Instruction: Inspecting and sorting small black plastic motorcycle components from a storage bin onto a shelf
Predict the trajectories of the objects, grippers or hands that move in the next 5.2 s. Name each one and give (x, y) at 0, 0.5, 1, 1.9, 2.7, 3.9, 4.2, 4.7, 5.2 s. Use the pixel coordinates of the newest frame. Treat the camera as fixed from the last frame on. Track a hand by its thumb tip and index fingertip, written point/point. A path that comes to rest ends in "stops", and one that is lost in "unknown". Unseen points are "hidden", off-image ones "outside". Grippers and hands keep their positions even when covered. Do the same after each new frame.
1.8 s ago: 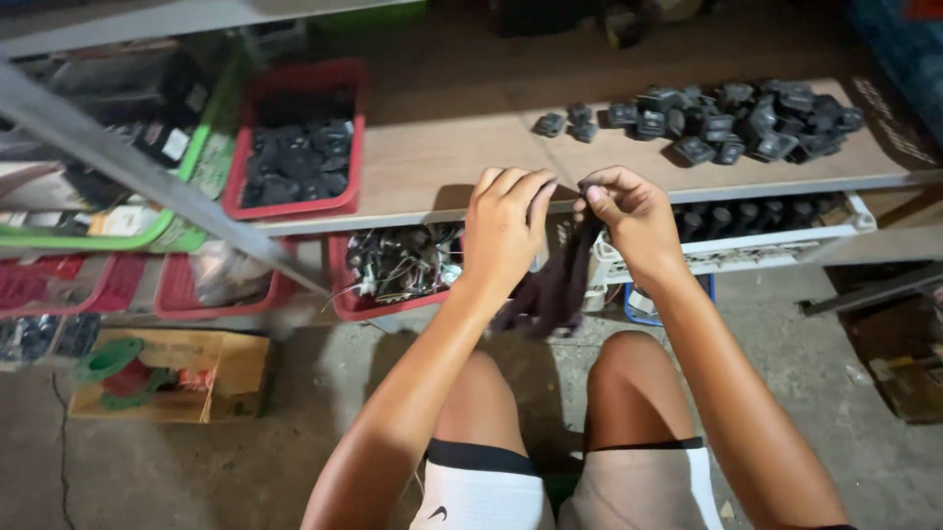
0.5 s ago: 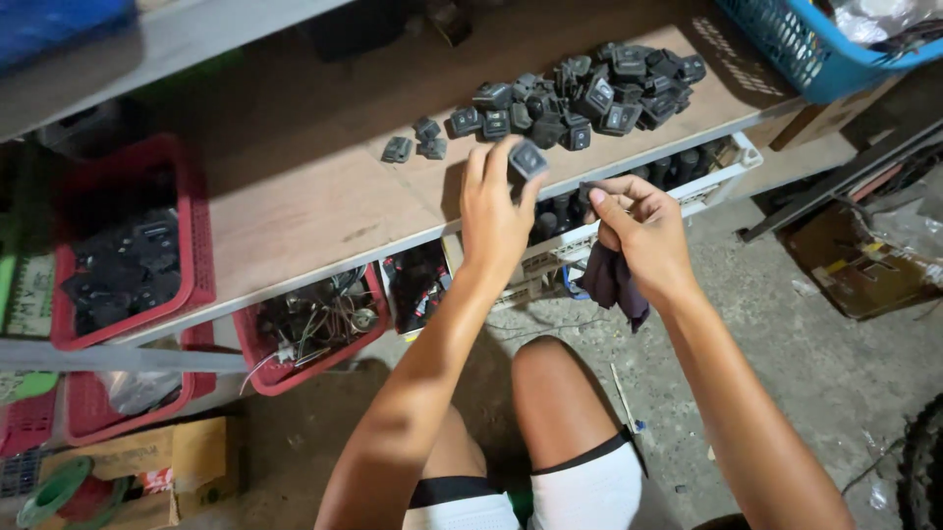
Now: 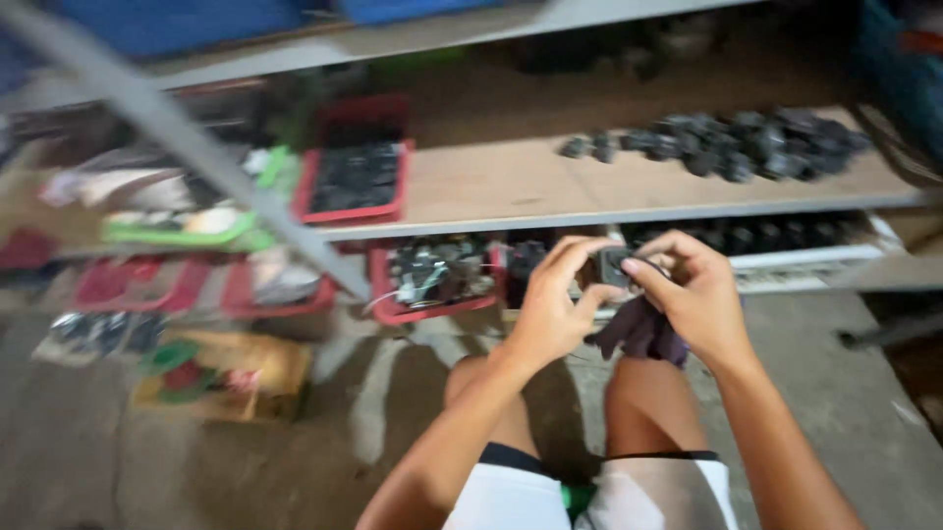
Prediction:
small black plastic switch: (613, 266) (534, 352) (556, 393) (525, 407) (544, 424) (555, 446) (552, 438) (554, 449) (545, 448)
dark purple cloth: (639, 330) (533, 434) (568, 472) (540, 474) (562, 483) (568, 501) (571, 492) (575, 496) (565, 501)
left hand: (620, 286)/(618, 244) (541, 405)/(534, 337) (549, 448)/(553, 384) (520, 459)/(529, 391) (536, 480)/(556, 400) (550, 497)/(567, 422) (546, 491)/(562, 415) (543, 504)/(560, 425) (533, 501)/(550, 425)
right hand: (633, 269)/(640, 258) (559, 341)/(560, 345) (579, 396)/(592, 407) (553, 413)/(571, 421) (567, 408)/(594, 417) (573, 429)/(603, 437) (571, 425)/(601, 430) (569, 437)/(598, 445) (568, 452)/(596, 459)

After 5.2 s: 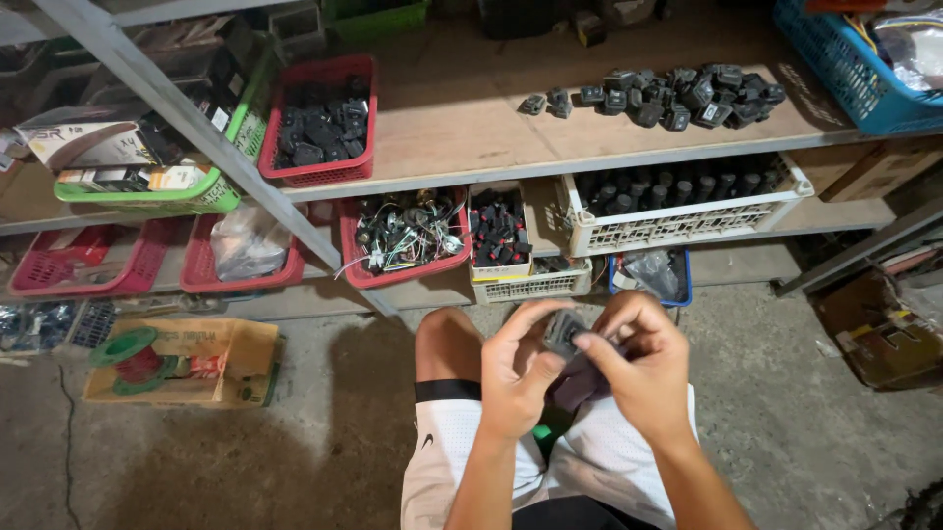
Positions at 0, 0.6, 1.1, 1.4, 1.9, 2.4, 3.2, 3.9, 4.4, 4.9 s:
small black plastic switch: (566, 331) (572, 321) (568, 318) (568, 324) (556, 315) (554, 320) (555, 325) (541, 320) (528, 316) (541, 317)
dark purple cloth: (581, 383) (585, 379) (595, 369) (597, 373) (585, 372) (588, 374) (579, 370) (576, 371) (591, 372) (588, 375)
left hand: (568, 358)/(572, 307) (571, 341)/(578, 293) (558, 327)/(568, 296) (560, 337)/(567, 303) (555, 324)/(570, 292) (561, 338)/(556, 300) (564, 346)/(560, 308) (549, 338)/(547, 303) (535, 326)/(534, 280) (551, 330)/(547, 296)
right hand: (581, 342)/(608, 343) (593, 326)/(606, 315) (603, 325)/(605, 311) (588, 323)/(593, 312) (578, 331)/(586, 319) (587, 335)/(593, 333) (580, 334)/(586, 329) stops

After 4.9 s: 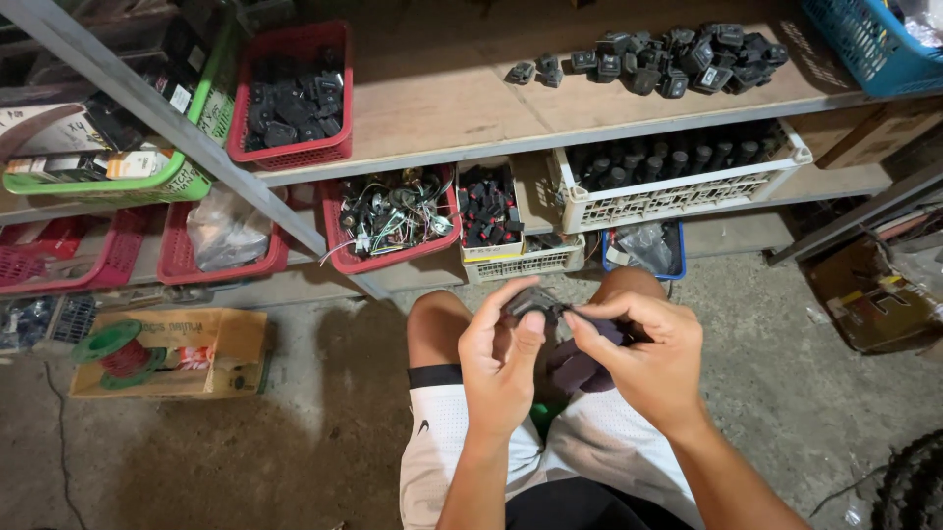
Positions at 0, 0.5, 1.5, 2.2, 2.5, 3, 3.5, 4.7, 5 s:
small black plastic switch: (532, 306) (535, 310) (533, 313) (511, 299) (522, 298) (532, 307) stops
thin black cleaning tool: (569, 309) (570, 310) (569, 317) (562, 304) (565, 303) (567, 312) (564, 315) (584, 324) (583, 336)
left hand: (542, 320)/(537, 283) (552, 327)/(542, 292) (542, 329)/(539, 296) (512, 311)/(512, 271) (534, 309)/(514, 264) (532, 319)/(534, 272) (532, 329)/(526, 290) (547, 329)/(542, 289) (533, 325)/(536, 289)
right hand: (572, 328)/(577, 315) (573, 329)/(578, 317) (571, 337)/(576, 330) (571, 323)/(581, 319) (563, 313)/(575, 309) (561, 324)/(575, 324) (565, 335)/(575, 331) (563, 320)/(562, 302) (566, 333)/(560, 314)

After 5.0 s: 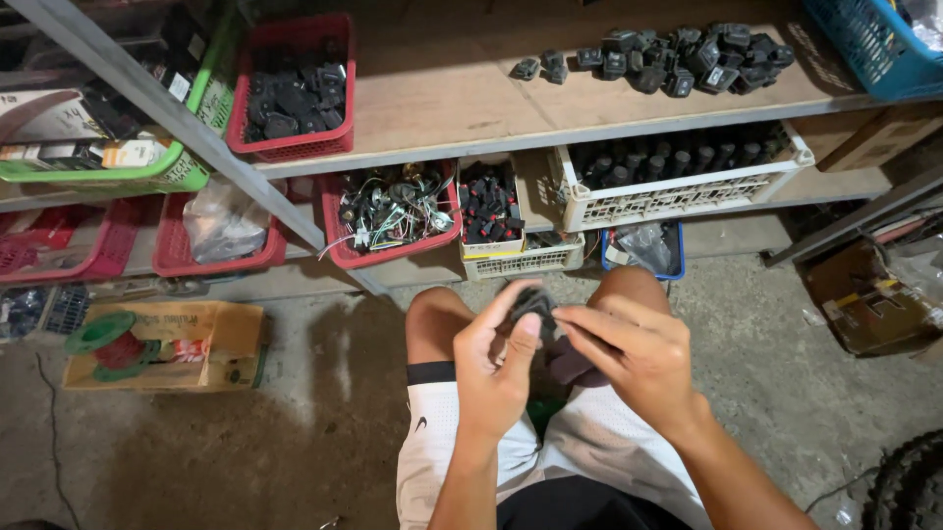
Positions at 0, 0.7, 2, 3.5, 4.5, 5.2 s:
small black plastic switch: (530, 308) (521, 307) (528, 301) (493, 299) (524, 310) (512, 313)
dark purple cloth: (573, 362) (569, 367) (578, 368) (576, 371) (573, 369) (568, 381)
left hand: (537, 323)/(539, 286) (526, 320)/(521, 281) (538, 322)/(534, 278) (492, 317)/(489, 275) (528, 325)/(516, 285) (521, 328)/(510, 295)
right hand: (569, 331)/(564, 312) (564, 344)/(559, 330) (571, 325)/(566, 309) (566, 323)/(562, 305) (561, 325)/(559, 303) (555, 346)/(545, 325)

